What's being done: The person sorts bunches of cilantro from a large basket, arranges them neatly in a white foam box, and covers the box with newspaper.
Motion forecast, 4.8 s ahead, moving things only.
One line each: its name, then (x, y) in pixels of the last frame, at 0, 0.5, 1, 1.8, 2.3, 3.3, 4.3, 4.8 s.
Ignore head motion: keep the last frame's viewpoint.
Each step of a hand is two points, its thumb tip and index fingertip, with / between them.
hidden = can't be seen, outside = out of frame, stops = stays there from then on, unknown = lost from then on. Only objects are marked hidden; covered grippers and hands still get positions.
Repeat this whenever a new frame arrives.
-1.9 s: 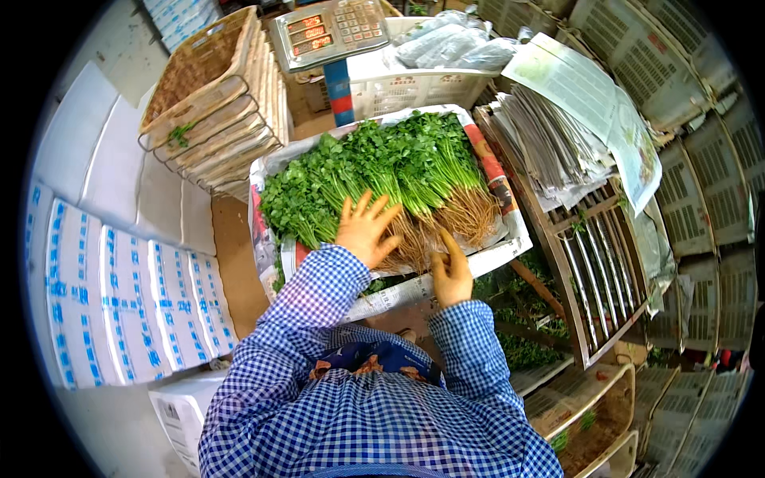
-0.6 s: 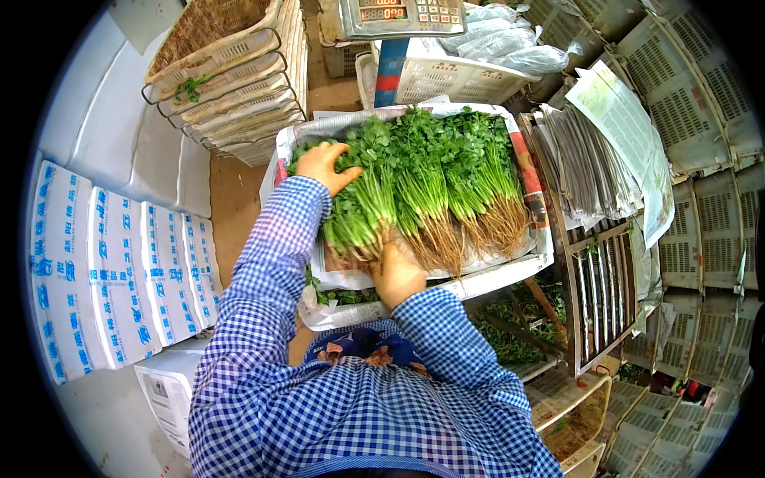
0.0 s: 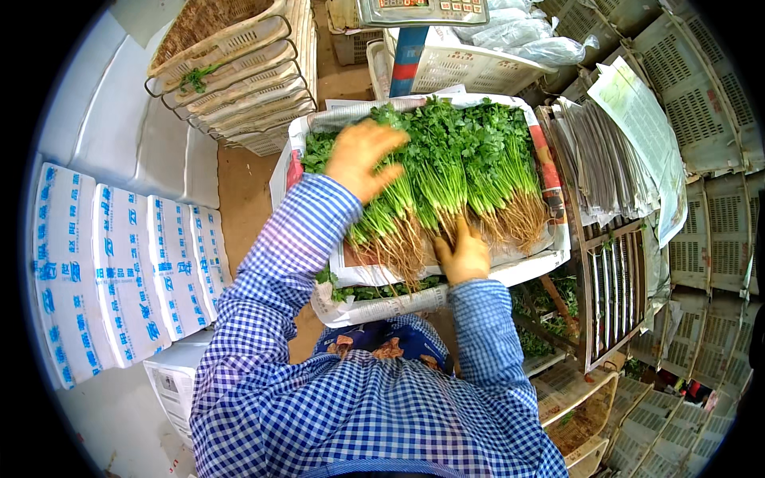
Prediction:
cilantro bunch with roots: (373, 210) (359, 189) (353, 188) stops
cilantro bunch with roots: (440, 186) (439, 184) (443, 181) (446, 173) (464, 175) (403, 155) stops
newspaper sheet with flower picture: (646, 134) (646, 134) (646, 134) (646, 134) (646, 134) (646, 134) (572, 137) (529, 142)
left hand: (400, 168)/(401, 134) (387, 240)/(397, 228) (447, 187)/(450, 168) (460, 190)/(461, 167) (438, 165)/(428, 151) (471, 215)/(473, 191) (421, 257)/(406, 229) (410, 260)/(396, 240)
right hand: (442, 240)/(465, 218) (452, 244)/(465, 218) (433, 250)/(439, 227) (463, 221)/(469, 200) (469, 215)/(475, 193) (623, 193)/(633, 169) (615, 199)/(615, 195) (530, 193)/(526, 182)

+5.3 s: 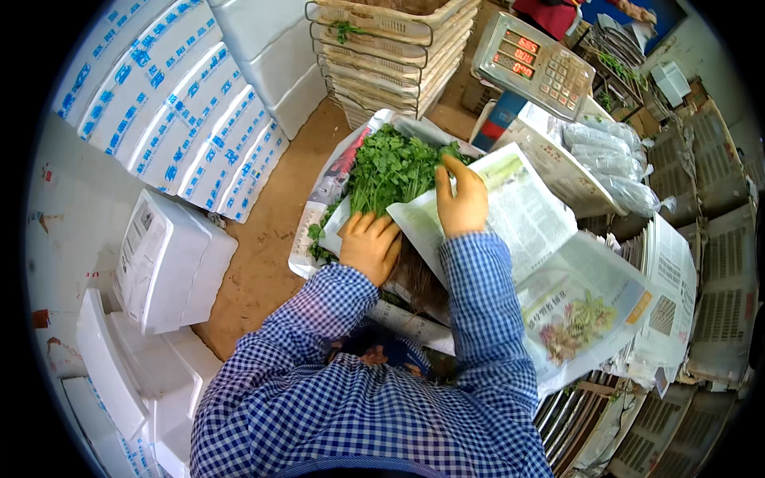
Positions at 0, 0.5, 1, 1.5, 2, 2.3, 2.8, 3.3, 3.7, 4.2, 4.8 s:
cilantro bunch with roots: (385, 185) (397, 193) (394, 199) (386, 202) (394, 199) (397, 201) (398, 197) (378, 181) hidden hidden hidden
newspaper sheet with flower picture: (544, 265) (540, 266) (540, 266) (540, 266) (539, 274) (535, 275) (530, 277) (506, 267) (458, 213) (460, 243) (483, 222)
left hand: (396, 244)/(395, 222) (383, 227)/(381, 199) (379, 236)/(379, 202) (378, 245)/(378, 228) (366, 228)/(362, 210) (378, 201)/(355, 186) (371, 200)/(364, 169) (349, 195)/(362, 198) (340, 210)/(337, 203) (334, 199)/(319, 184) (444, 216)/(474, 200)
right hand: (439, 173)/(451, 159) (439, 183)/(451, 169) (408, 230)/(422, 202) (409, 232)/(422, 204) (421, 286)/(444, 247) unknown

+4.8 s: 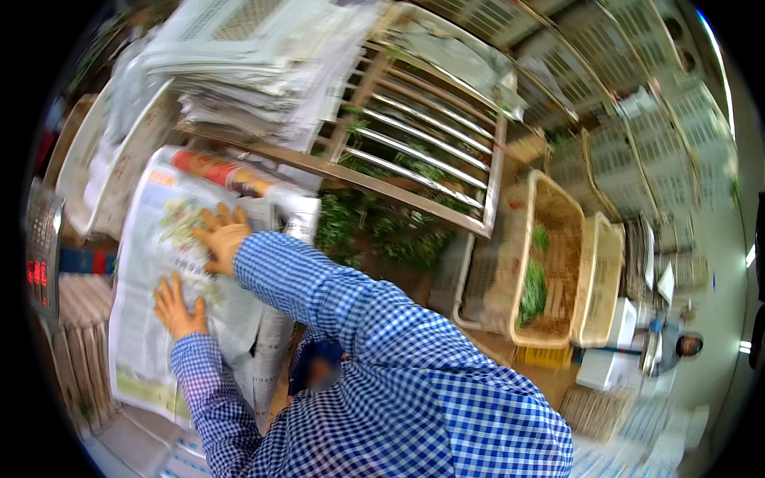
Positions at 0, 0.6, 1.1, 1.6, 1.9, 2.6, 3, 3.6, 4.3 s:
newspaper sheet with flower picture: (179, 281) (178, 233) (406, 153) hidden hidden hidden hidden hidden hidden
cilantro bunch with roots: (534, 287) (534, 287) (534, 287) (534, 287) (522, 275) (516, 271) (525, 274) (519, 270) (512, 267)
left hand: (196, 302)/(173, 273) (190, 235)/(181, 204) (451, 162)/(463, 148) (446, 155)/(453, 147) (444, 151)/(447, 143) (440, 150)/(442, 140) (441, 149)/(445, 140) stops
right hand: (211, 268)/(200, 229) (472, 293)/(478, 282) (499, 284)/(501, 284) (507, 278)/(511, 282) (513, 261)/(529, 265) (513, 261)/(520, 267) (523, 267)/(528, 272) (514, 260)/(518, 262) (505, 256)/(510, 261)

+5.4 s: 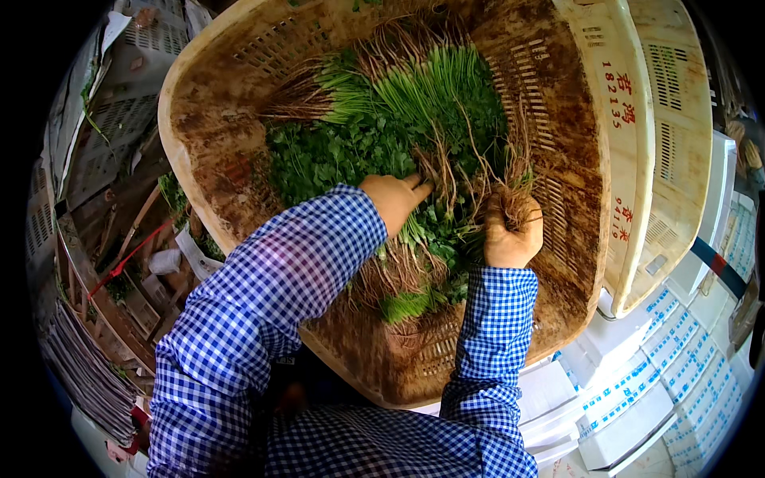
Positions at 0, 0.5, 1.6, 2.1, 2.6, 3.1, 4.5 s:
cilantro bunch with roots: (484, 215) (459, 194) (513, 237) (496, 231) (518, 271) (541, 403) (132, 368)
left hand: (398, 206)/(424, 183) (414, 216)/(422, 198) (490, 150)/(480, 160) (527, 204)/(533, 209) (468, 182)/(473, 172) (459, 157)/(462, 146) (144, 382)/(136, 380)
right hand: (493, 204)/(506, 195) (427, 173)/(463, 131) (486, 249)/(496, 236) (473, 231)/(519, 191) (556, 305)/(555, 287) (572, 465)/(576, 454) (88, 320)/(84, 250)

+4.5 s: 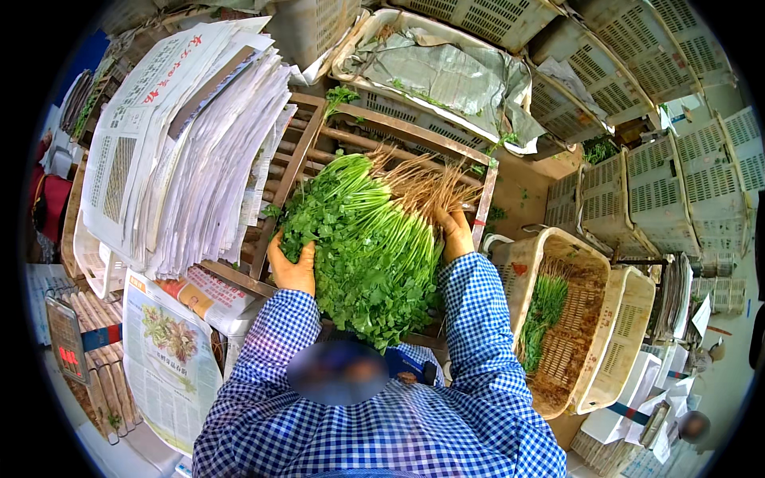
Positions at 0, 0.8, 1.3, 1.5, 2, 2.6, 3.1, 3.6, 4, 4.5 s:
cilantro bunch with roots: (380, 239) (400, 236) (398, 229) (396, 228) (364, 214) (367, 216) (363, 221) (388, 240) (396, 239) (395, 247)
left hand: (310, 243)/(279, 230) (380, 243)/(373, 202) (372, 232)/(365, 200) (371, 230)/(365, 199) (390, 259)/(384, 221) (350, 230)/(344, 204) (344, 184)/(325, 157) (336, 189)/(319, 182) (365, 202)/(328, 190) (347, 227)/(302, 220)
right hand: (437, 211)/(443, 192) (441, 233)/(459, 200) (426, 258)/(425, 232) (415, 234)/(419, 207) (380, 208)/(383, 179) (372, 165)/(378, 146) (360, 171)/(362, 169) (465, 243)/(462, 246) (386, 240)/(410, 225) (424, 237)/(447, 211)

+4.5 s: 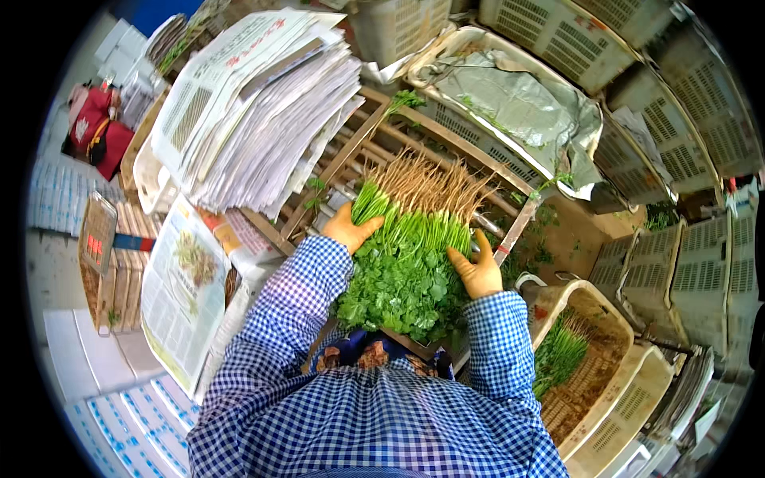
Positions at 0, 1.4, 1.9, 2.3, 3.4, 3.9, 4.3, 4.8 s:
cilantro bunch with roots: (409, 245) (153, 311) (166, 289) (173, 278) (335, 320) hidden hidden hidden
left hand: (380, 220)/(344, 203) (215, 321)/(188, 283) (194, 303)/(181, 296) (216, 269)/(209, 246) (485, 278)/(505, 261) (471, 267)/(491, 256) (468, 268)/(485, 254) (462, 268)/(474, 253)
right hand: (448, 249)/(481, 232) (239, 320)/(245, 241) (211, 256)/(214, 221) (224, 290)/(217, 256) (515, 400)/(519, 397) (507, 382)/(517, 383) (550, 341)/(562, 348) (560, 320)/(579, 324)

